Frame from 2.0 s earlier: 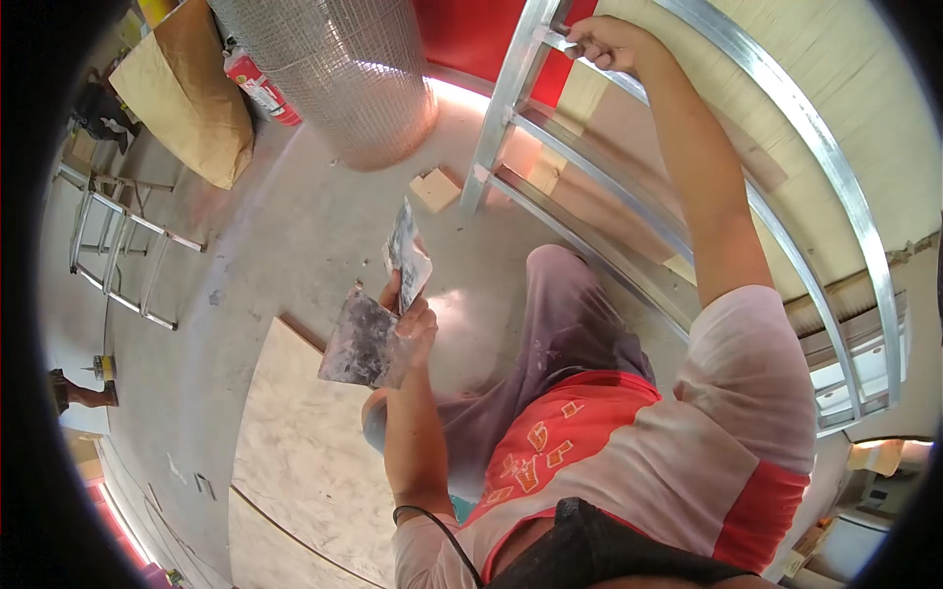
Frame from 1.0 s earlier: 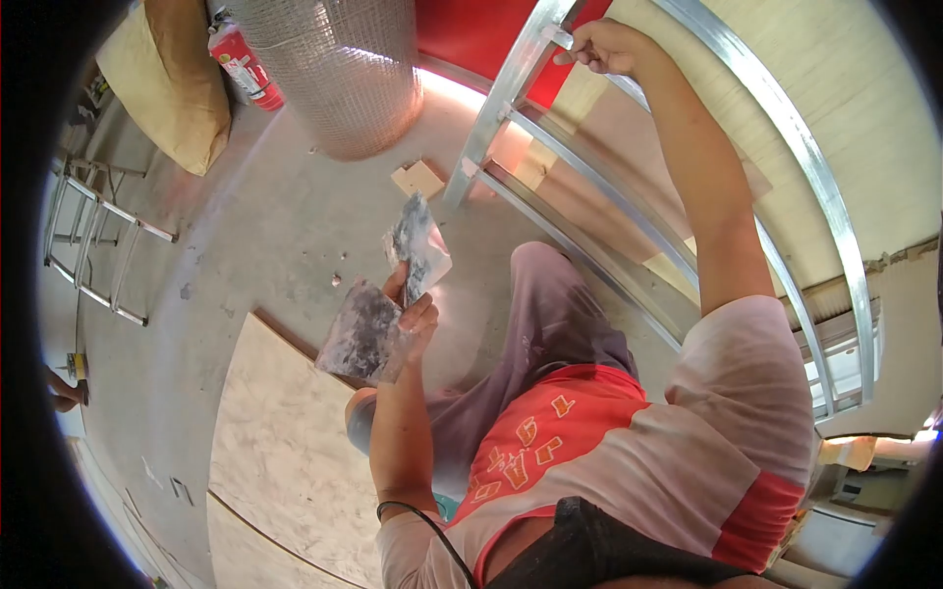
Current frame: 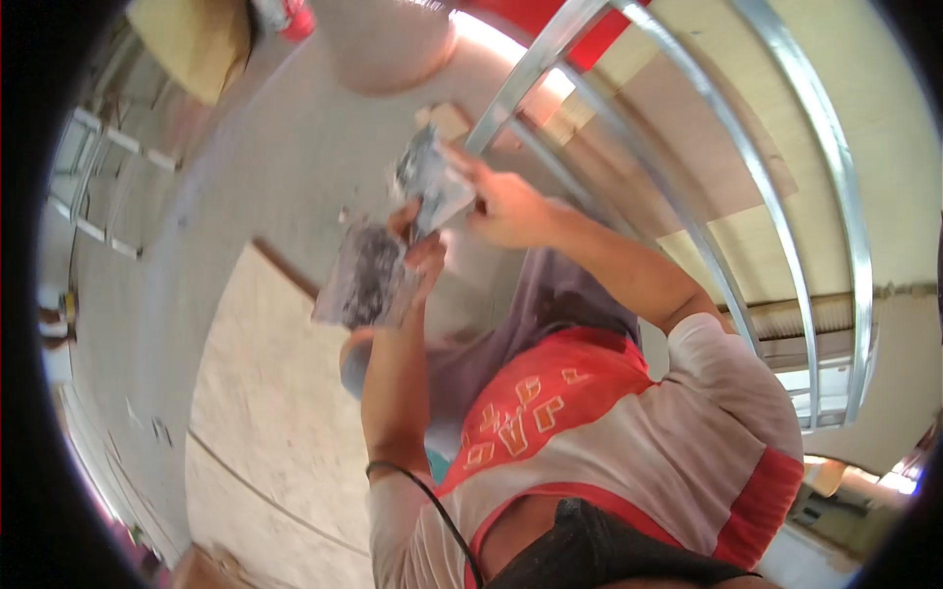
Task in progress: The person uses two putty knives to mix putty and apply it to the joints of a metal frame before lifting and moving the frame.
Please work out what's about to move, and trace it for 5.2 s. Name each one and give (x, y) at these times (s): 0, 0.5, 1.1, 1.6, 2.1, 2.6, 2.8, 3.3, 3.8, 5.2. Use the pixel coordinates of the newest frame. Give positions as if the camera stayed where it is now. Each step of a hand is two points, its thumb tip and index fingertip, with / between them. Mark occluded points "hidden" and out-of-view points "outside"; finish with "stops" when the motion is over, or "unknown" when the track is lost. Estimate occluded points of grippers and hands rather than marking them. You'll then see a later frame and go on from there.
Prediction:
wide metal putty knife: (430, 183) (402, 187) (420, 190) (422, 185) (426, 178) (463, 172) (468, 187) (376, 188) (382, 182) (388, 186)
smaller dark putty knife: (364, 277) (347, 298) (345, 292) (364, 276) (371, 271) (388, 250) (393, 273) (339, 296) stops
left hand: (406, 204)/(430, 201) (373, 221)/(392, 214) (391, 222)/(421, 206) (402, 208)/(428, 183) (405, 206)/(431, 181) (435, 194)/(458, 188) (437, 209)/(463, 196) (362, 215)/(382, 177) (367, 218)/(389, 180) (370, 218)/(395, 183)
right hand: (482, 213)/(445, 139) (505, 199)/(453, 162) (512, 224)/(452, 203) (646, 33)/outside (641, 24)/outside (601, 125)/(619, 53) (521, 225)/(491, 162) (612, 26)/outside (591, 21)/(597, 3) (594, 22)/outside

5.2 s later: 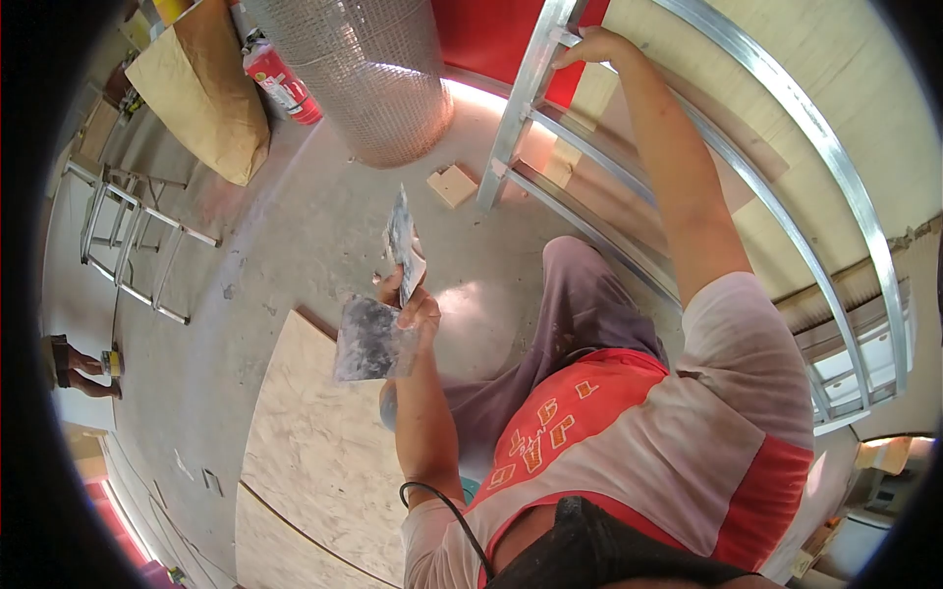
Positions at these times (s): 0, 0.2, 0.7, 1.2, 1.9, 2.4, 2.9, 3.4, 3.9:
wide metal putty knife: (404, 244) (414, 243) (388, 239) (469, 206) (335, 377) (457, 241) (520, 152) (660, 203) (752, 319)
smaller dark putty knife: (374, 342) (378, 338) (369, 340) (445, 401) (362, 507) (445, 339) (484, 277) (575, 262) (650, 475)
left hand: (393, 272)/(409, 241) (400, 271)/(418, 245) (387, 269)/(403, 252) (430, 264)/(481, 251) (316, 417)/(341, 387) (455, 251)/(467, 262) (514, 169)/(521, 173) (633, 206)/(629, 211) (742, 342)/(743, 311)
right hand: (556, 68)/(570, 36) (551, 85)/(558, 38) (529, 306)/(473, 262) (610, 288)/(566, 241) (571, 133)/(557, 45) (570, 198)/(572, 136) (545, 195)/(549, 153) (645, 256)/(668, 201) (630, 457)/(697, 444)

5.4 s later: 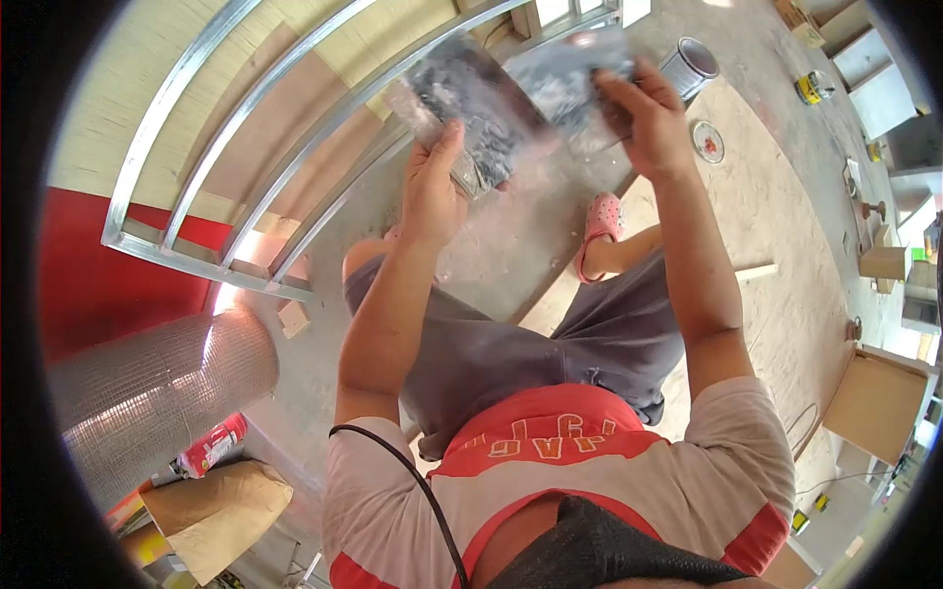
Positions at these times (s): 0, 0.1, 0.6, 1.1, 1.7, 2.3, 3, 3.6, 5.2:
wide metal putty knife: (469, 113) (463, 108) (473, 118) (455, 109) (394, 224) (378, 244) (285, 235) (329, 150) (297, 205)
smaller dark putty knife: (572, 85) (591, 87) (554, 150) (551, 97) (445, 183) (410, 225) (429, 183) (424, 130) hidden
left hand: (461, 126)/(472, 115) (471, 129)/(468, 112) (491, 143)/(475, 115) (440, 125)/(449, 89) (387, 210)/(410, 178) (382, 260)/(379, 220) (271, 257)/(279, 219) (355, 193)/(349, 155) (272, 217)/(279, 193)
right hand: (597, 85)/(589, 72) (609, 81)/(604, 70) (547, 151)/(550, 139) (570, 88)/(575, 75) (452, 201)/(433, 195) (409, 245)/(416, 232) (443, 173)/(434, 176) (442, 98)/(435, 90) (503, 198)/(499, 191)

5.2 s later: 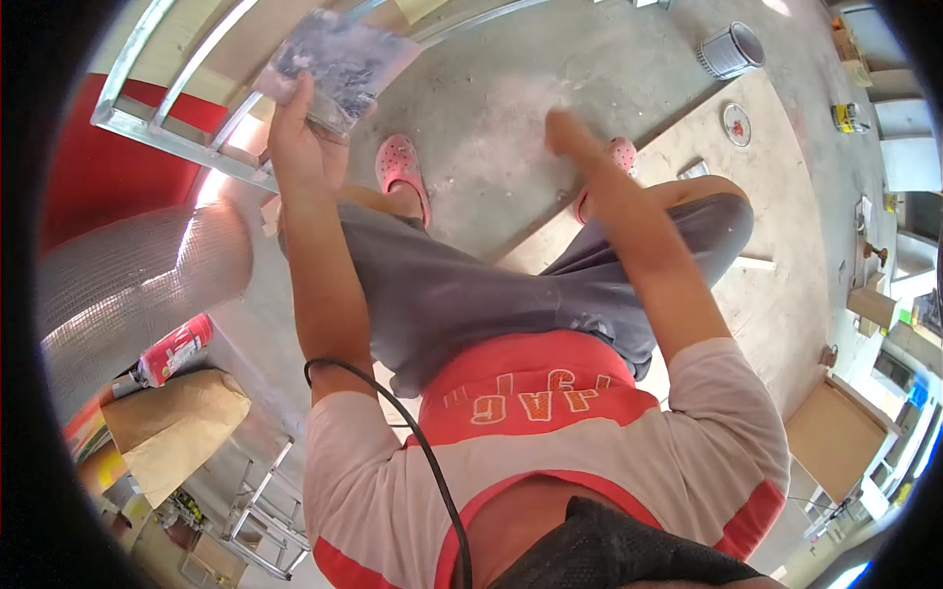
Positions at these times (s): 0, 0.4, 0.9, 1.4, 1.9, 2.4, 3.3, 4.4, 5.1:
wide metal putty knife: (336, 71) (396, 91) (489, 65) outside (615, 22) (582, 29) (609, 35) (641, 27) (804, 83)
smaller dark putty knife: hidden (490, 81) (540, 30) outside outside (610, 11) (627, 25) (657, 19) (840, 90)
metal frame with bars: (258, 37) (258, 37) (258, 37) (258, 37) (258, 37) (258, 37) outside outside hidden
left hand: (302, 78)/(316, 55) (380, 103)/(374, 89) (328, 549)/(324, 496) outside outside outside outside outside unknown
right hand: (546, 130)/(543, 122) (512, 80)/(511, 72) (550, 45)/(552, 10) outside (660, 12)/(671, 1) (627, 19)/(637, 7) (647, 14)/(660, 6) (694, 13)/(707, 6) (803, 95)/(809, 89)

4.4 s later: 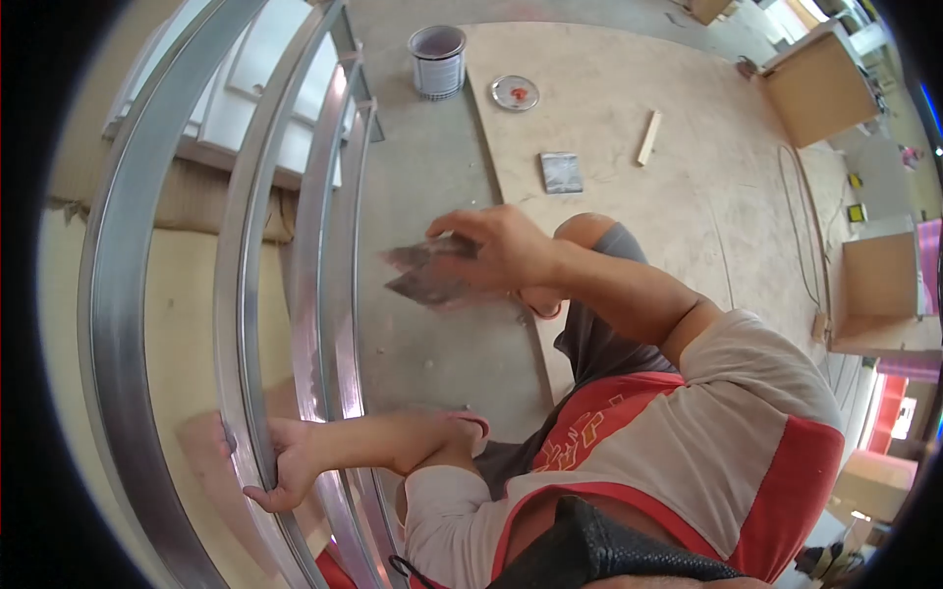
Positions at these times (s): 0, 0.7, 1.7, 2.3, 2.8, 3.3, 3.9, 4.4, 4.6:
wide metal putty knife: (432, 284) (590, 274) (636, 307) (732, 357) (732, 357) hidden hidden hidden hidden
smaller dark putty knife: (424, 255) (616, 213) (650, 302) (738, 360) (738, 360) hidden hidden hidden hidden
metal frame with bars: (273, 265) outside (521, 557) outside outside outside hidden (147, 475) hidden
right hand: (445, 264)/(436, 232) (573, 174)/(565, 146) (657, 303)/(654, 308) (800, 206)/(818, 150) unknown

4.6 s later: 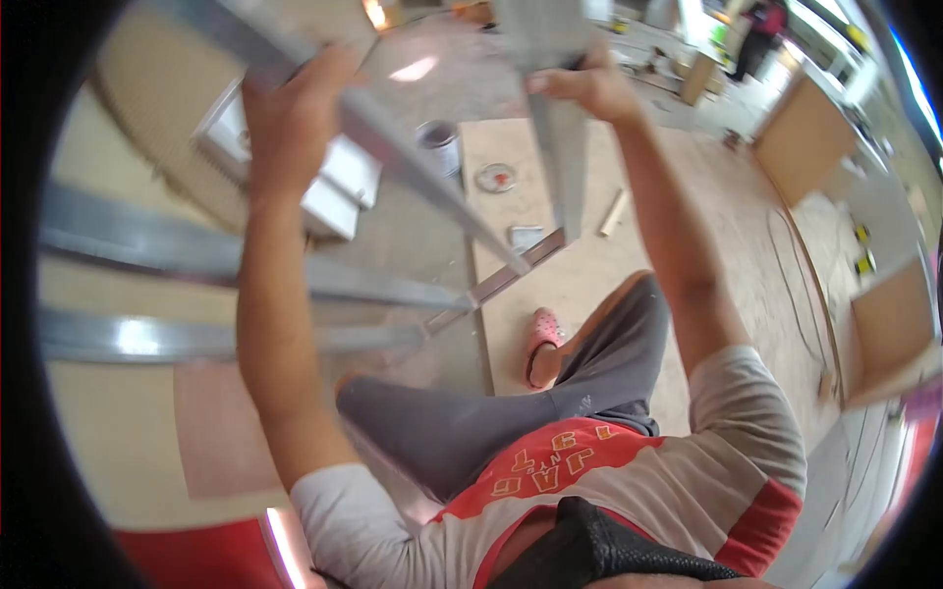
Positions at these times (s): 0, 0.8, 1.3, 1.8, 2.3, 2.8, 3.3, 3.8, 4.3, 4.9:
metal frame with bars: (368, 206) (456, 222) (337, 256) (330, 231) (340, 245) (413, 452) (594, 404) (480, 224) (384, 255) (375, 292)
left hand: (341, 54)/(359, 57) (169, 171)/(115, 138) (292, 72)/(249, 27) (280, 44)/(233, 10) (140, 93)/(152, 83) unknown
right hand: (527, 85)/(524, 48) (616, 174)/(542, 82) (600, 134)/(538, 83) (570, 110)/(522, 84) (573, 163)/(488, 82) (690, 349)/(638, 174) (725, 400)/(714, 247) (746, 323)/(658, 98) (511, 131)/(435, 175) (353, 202)/(370, 236)

